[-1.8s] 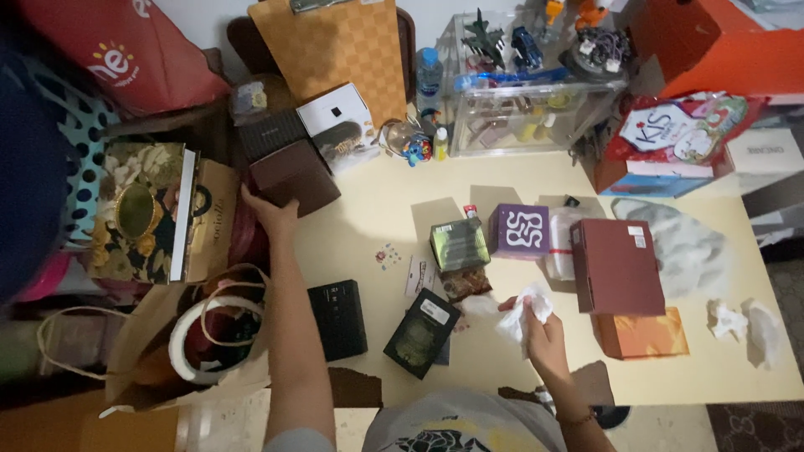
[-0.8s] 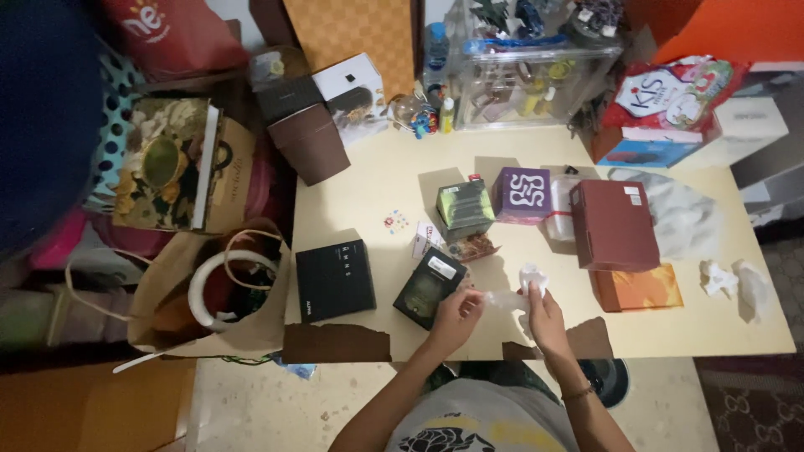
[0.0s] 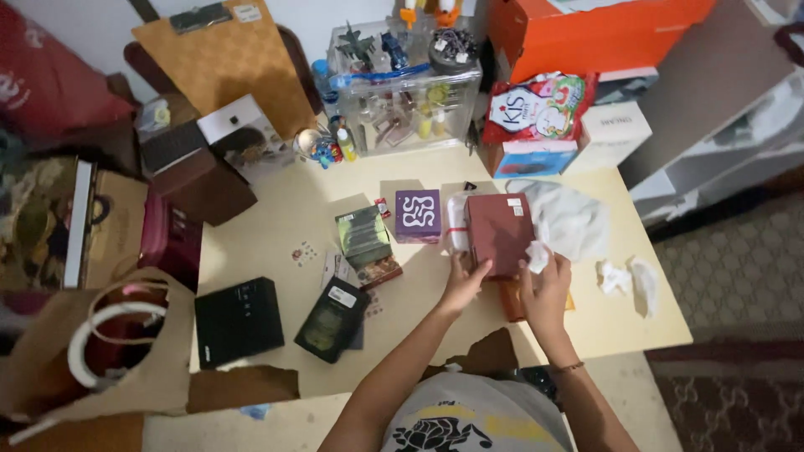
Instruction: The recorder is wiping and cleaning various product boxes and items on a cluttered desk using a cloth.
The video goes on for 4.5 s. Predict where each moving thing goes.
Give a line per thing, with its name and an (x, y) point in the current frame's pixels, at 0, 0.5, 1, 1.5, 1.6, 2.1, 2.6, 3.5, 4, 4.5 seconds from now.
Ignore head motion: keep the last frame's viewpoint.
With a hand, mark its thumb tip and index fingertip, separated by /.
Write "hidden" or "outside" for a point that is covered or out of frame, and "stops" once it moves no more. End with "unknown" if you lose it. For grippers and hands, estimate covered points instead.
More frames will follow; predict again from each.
maroon box: (500, 235) (481, 250) (420, 310) (336, 345) (316, 308) (321, 289) (347, 271) (375, 278) (314, 268) (285, 188)
white wiping cloth: (538, 257) (533, 242) (468, 278) (373, 272) (366, 247) (410, 244) (347, 268) (367, 232) (377, 213) (325, 165)
left hand: (489, 261)/(465, 244) (474, 286)/(442, 256) (410, 330)/(409, 300) (357, 368)/(329, 319) (335, 345)/(310, 298) (296, 294)/(294, 276) (322, 276)/(328, 257) (320, 294)/(340, 271) (299, 285)/(283, 258) (281, 214)/(258, 185)
right hand: (521, 265)/(539, 246) (511, 260)/(513, 242) (469, 298)/(467, 281) (379, 286)/(372, 285) (370, 279)/(360, 281) (401, 264)/(397, 274) (355, 305)/(344, 281) (398, 319)/(398, 318) (382, 203)/(361, 207) (321, 145)/(307, 152)

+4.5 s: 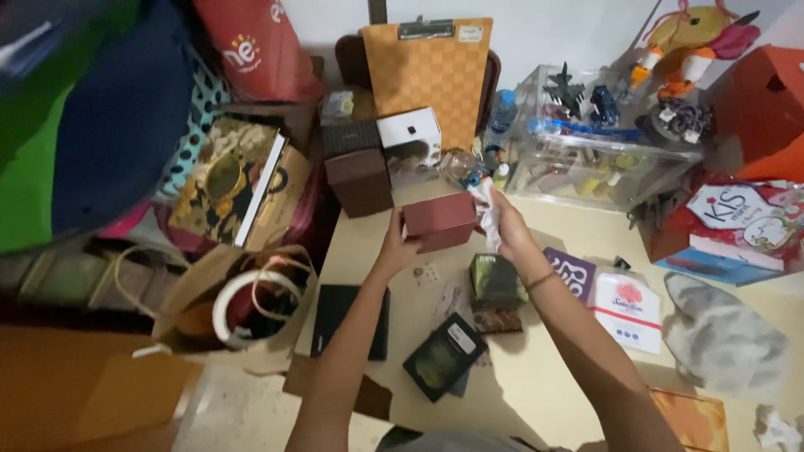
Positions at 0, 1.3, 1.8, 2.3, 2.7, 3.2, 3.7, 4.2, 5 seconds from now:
maroon box: (440, 221) (424, 290) (445, 315) (433, 349) (435, 382) (441, 408) (456, 446) outside (522, 434)
white wiping cloth: (486, 211) (548, 285) stops
left hand: (420, 240)/(409, 205) (391, 303)/(387, 274) (396, 339)/(398, 309) (381, 345)/(392, 312) (378, 385)/(395, 334) (355, 393)/(392, 355) (389, 434)/(399, 386) (423, 440)/(432, 387) (453, 435)/(461, 366)
right hand: (492, 190)/(473, 191) (453, 334)/(473, 288) (452, 323)/(536, 330) (482, 396)/(479, 352) (490, 416)/(493, 405) (495, 436)/(501, 423) outside/(508, 425) outside outside/(576, 437)

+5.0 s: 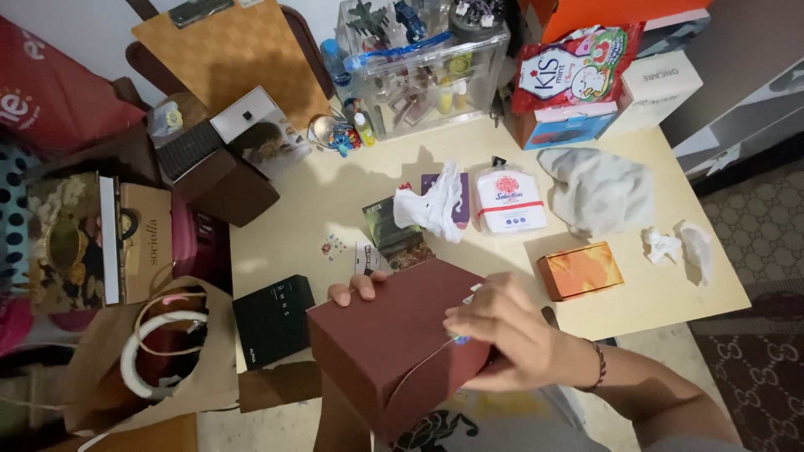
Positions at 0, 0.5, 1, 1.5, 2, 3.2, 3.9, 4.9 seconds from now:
maroon box: (400, 344) (396, 285) (373, 264) (307, 225) (292, 159) (280, 162) stops
black square HMNS box: (273, 321) (273, 321) (273, 321) (273, 321) (273, 321) (273, 321) (273, 321) (307, 319)
left hand: (345, 375)/(334, 312) (343, 289)/(357, 262) (335, 281)/(336, 258) (316, 268)/(291, 237) (239, 209)/(188, 192) (233, 190)/(199, 186) (236, 219)/(183, 213) (304, 330)/(283, 341)
right hand: (445, 386)/(444, 323) (420, 316)/(439, 252) (389, 292)/(403, 230) (327, 240)/(333, 190) (321, 177)/(310, 139) (313, 170)/(296, 141) (319, 166)/(317, 134) (320, 322)/(325, 288)

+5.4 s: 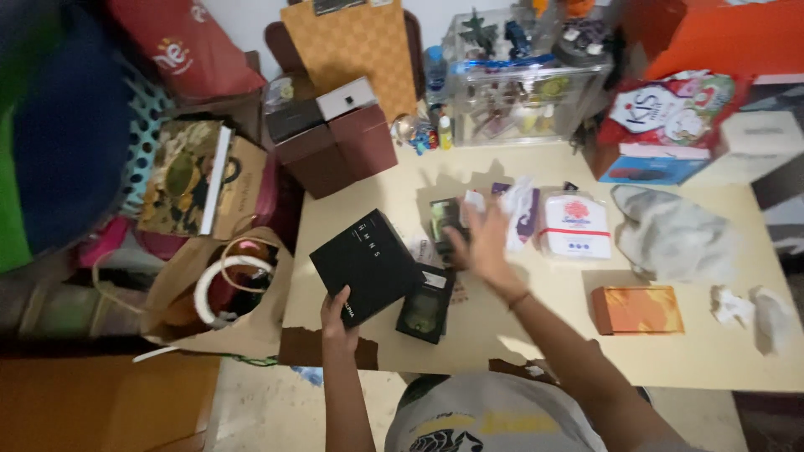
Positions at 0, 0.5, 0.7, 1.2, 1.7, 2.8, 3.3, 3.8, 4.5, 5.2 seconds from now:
white wiping cloth: (513, 211) (516, 195) (483, 201) (504, 218) (539, 196) (536, 260) (477, 270) (397, 264) (459, 257) (544, 263)
black square HMNS box: (366, 266) (448, 242) (477, 249) (499, 244) (505, 263) (484, 238) (415, 261) (351, 228) (328, 194) (332, 182)
left hand: (347, 287)/(341, 277) (425, 268)/(413, 246) (457, 276)/(445, 252) (469, 281)/(460, 245) (467, 277)/(465, 252) (454, 279)/(466, 273) (398, 300)/(388, 266) (356, 257)/(335, 238) (325, 213)/(294, 197) (384, 262)/(364, 249)
right hand: (447, 234)/(458, 204) (523, 217)/(520, 206) (485, 235)/(482, 211) (513, 255)/(514, 223) (556, 217)/(538, 203) (524, 280)/(529, 257) (470, 278)/(466, 258) (381, 280)/(377, 281) (472, 261)/(460, 273) (561, 273)/(557, 263)

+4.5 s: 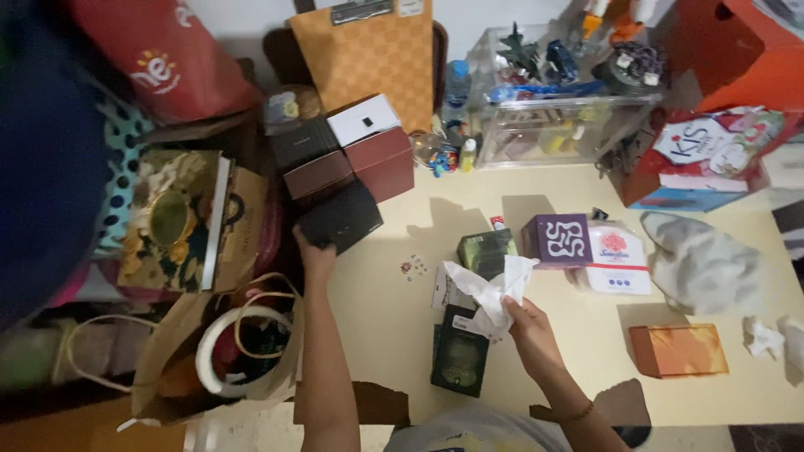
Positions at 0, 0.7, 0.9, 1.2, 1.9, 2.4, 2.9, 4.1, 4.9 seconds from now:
white wiping cloth: (490, 293) (580, 300) (569, 308) (561, 320) (616, 326) (633, 322) (579, 301) (550, 329) (532, 339)
small black box with gold logo: (461, 352) (461, 352) (461, 352) (477, 336) (573, 347) (598, 319) (587, 323) (520, 335) (525, 297)
left hand: (335, 238)/(299, 219) (401, 292)/(378, 276) (470, 341)/(431, 302) (483, 367)/(442, 310) (503, 322)/(520, 327) (545, 340)/(536, 300) (534, 322)/(521, 292) (455, 299)/(476, 287) (496, 292)/(459, 269)
right hand: (506, 300)/(492, 310) (600, 313)/(594, 300) (597, 317)/(590, 313) (581, 327)/(585, 337) (599, 331)/(595, 302) (626, 316)/(615, 309) (577, 338)/(571, 314) (548, 329)/(534, 326) (540, 316)/(529, 318)

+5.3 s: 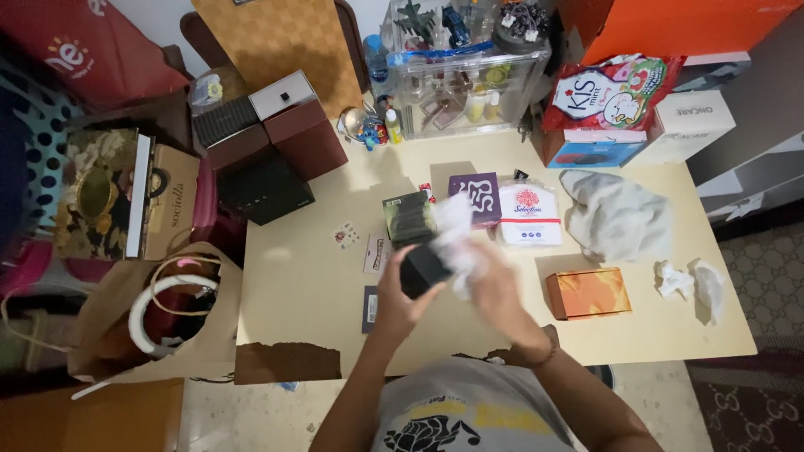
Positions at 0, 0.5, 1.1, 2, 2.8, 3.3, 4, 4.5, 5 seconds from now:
white wiping cloth: (455, 239) (426, 253) (427, 260) (457, 274) (493, 277) (502, 264) (511, 271) (448, 292) (469, 259)
small black box with gold logo: (423, 269) (341, 230) (318, 160) (316, 163) (321, 167) stops
green patterned box: (410, 220) (410, 220) (410, 220) (410, 220) (414, 226) (459, 234) (455, 265) (419, 257) (430, 280)
left hand: (441, 287)/(417, 252) (352, 253)/(317, 226) (325, 179)/(308, 145) (313, 181)/(299, 151) (412, 253)/(380, 198) (455, 272)/(421, 209) (440, 271)/(403, 233) (386, 252)/(392, 238) (389, 266)/(417, 258)
right hand: (478, 262)/(461, 251) (452, 270)/(428, 248) (450, 272)/(439, 260) (474, 284)/(462, 275) (509, 287)/(494, 275) (509, 273)/(504, 248) (528, 267)/(522, 243) (481, 306)/(456, 304) (480, 279)/(467, 262)

